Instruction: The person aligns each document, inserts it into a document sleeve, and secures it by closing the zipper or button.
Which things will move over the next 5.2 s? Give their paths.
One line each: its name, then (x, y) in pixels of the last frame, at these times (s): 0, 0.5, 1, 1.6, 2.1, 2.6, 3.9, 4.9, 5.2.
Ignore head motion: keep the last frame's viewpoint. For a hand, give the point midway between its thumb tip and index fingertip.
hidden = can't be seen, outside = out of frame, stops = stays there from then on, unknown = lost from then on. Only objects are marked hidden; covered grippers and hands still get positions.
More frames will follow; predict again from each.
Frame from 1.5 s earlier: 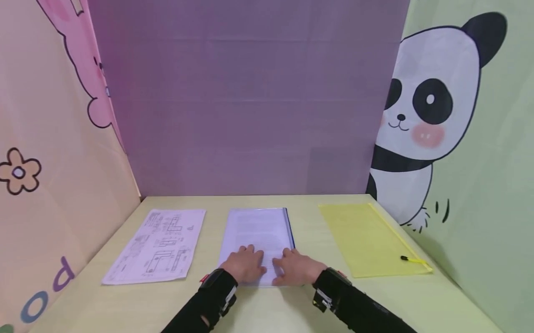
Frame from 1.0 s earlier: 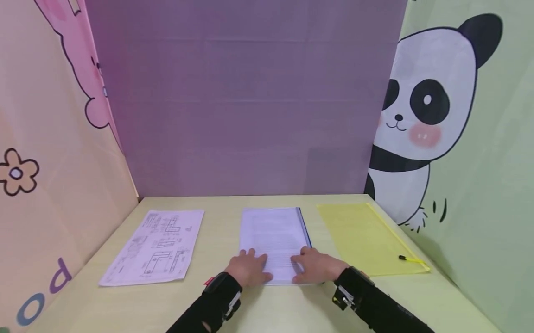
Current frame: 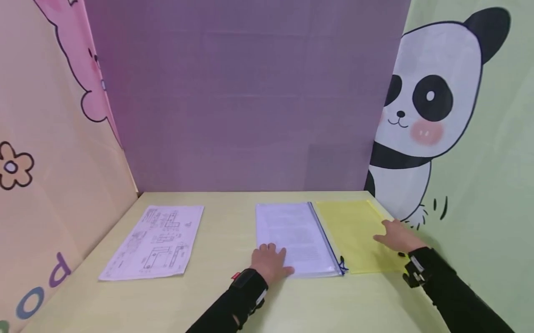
yellow zipper document sleeve: (364, 233) (364, 233) (360, 233) (356, 202) (325, 189) (295, 190) (255, 240) (247, 238) (247, 237)
left hand: (289, 261) (290, 261) (290, 261) (293, 260) (287, 241) (270, 215) (227, 260) (273, 262) (274, 263)
right hand: (380, 234) (404, 257) (402, 244) (390, 203) (361, 195) (331, 201) (285, 261) (288, 278) (291, 278)

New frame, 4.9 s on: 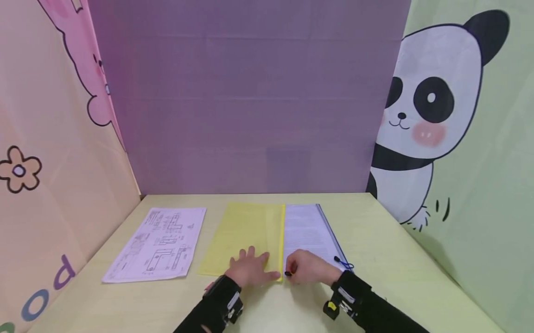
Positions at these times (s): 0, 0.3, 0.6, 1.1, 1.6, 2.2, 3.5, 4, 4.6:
yellow zipper document sleeve: (249, 240) (249, 239) (249, 239) (249, 239) (252, 240) (253, 241) (257, 241) (263, 242) (262, 242)

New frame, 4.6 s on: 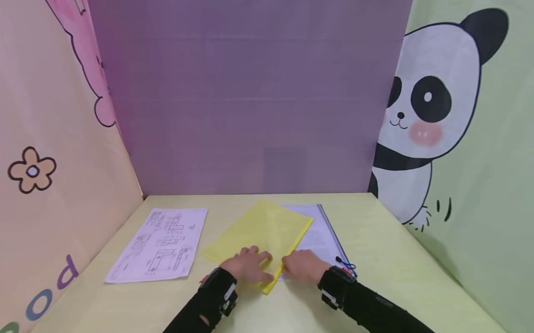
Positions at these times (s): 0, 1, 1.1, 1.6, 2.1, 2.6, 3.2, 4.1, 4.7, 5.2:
right hand: (289, 270) (293, 271) (292, 272) (301, 266) (301, 268) (307, 262) (312, 258) (319, 251) (322, 251) (325, 247)

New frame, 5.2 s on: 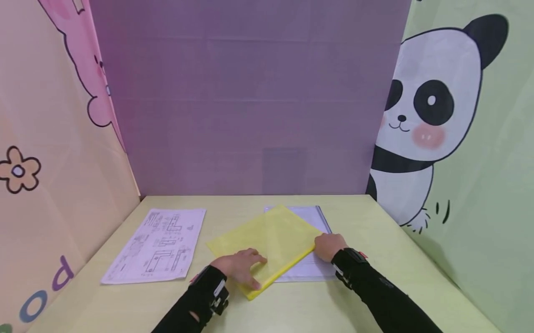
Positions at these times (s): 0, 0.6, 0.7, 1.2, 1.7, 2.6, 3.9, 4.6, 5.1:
yellow zipper document sleeve: (270, 247) (270, 247) (271, 247) (271, 246) (271, 247) (271, 248) (267, 244) (258, 240) (254, 241)
right hand: (323, 249) (327, 245) (327, 246) (335, 245) (336, 244) (285, 265) (293, 265) (274, 270) (274, 273)

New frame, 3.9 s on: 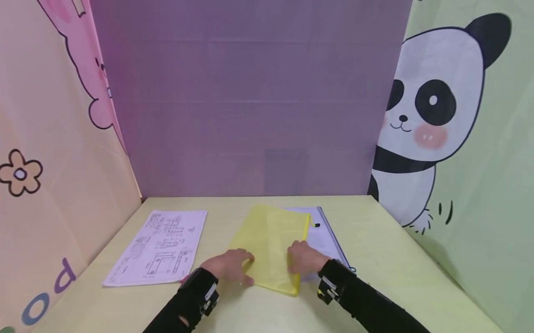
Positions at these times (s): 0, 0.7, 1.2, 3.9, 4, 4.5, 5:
yellow zipper document sleeve: (269, 245) (258, 242) (255, 243) (260, 249) stops
white sheets with technical drawings: (163, 245) (163, 245) (163, 245) (176, 249) (176, 244) (200, 196) (240, 182)
left hand: (255, 271) (255, 269) (255, 271) (146, 256) (150, 248) (172, 205) (212, 198)
right hand: (294, 266) (275, 271) (275, 274) (273, 270) (274, 271) (276, 270) (276, 216)

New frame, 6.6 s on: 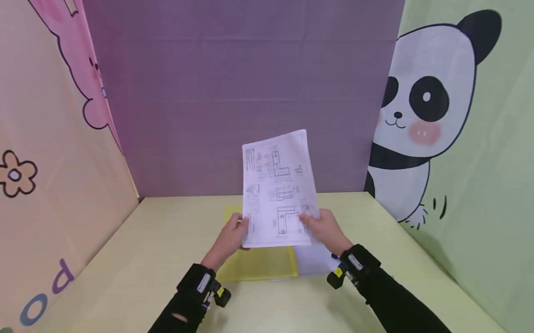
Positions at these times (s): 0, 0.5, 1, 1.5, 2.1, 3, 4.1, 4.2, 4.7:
yellow zipper document sleeve: (255, 253) (258, 242) (248, 243) (231, 239) stops
white sheets with technical drawings: (279, 191) (301, 187) (318, 191) (319, 193) (320, 195) (320, 196) (300, 208) (299, 210) (298, 224)
left hand: (250, 220) (274, 253) (258, 263) (264, 259) (268, 265) (263, 261) (263, 263) (263, 262) (264, 257)
right hand: (299, 213) (321, 209) (336, 213) (337, 214) (338, 217) (334, 215) (315, 227) (314, 229) (313, 237)

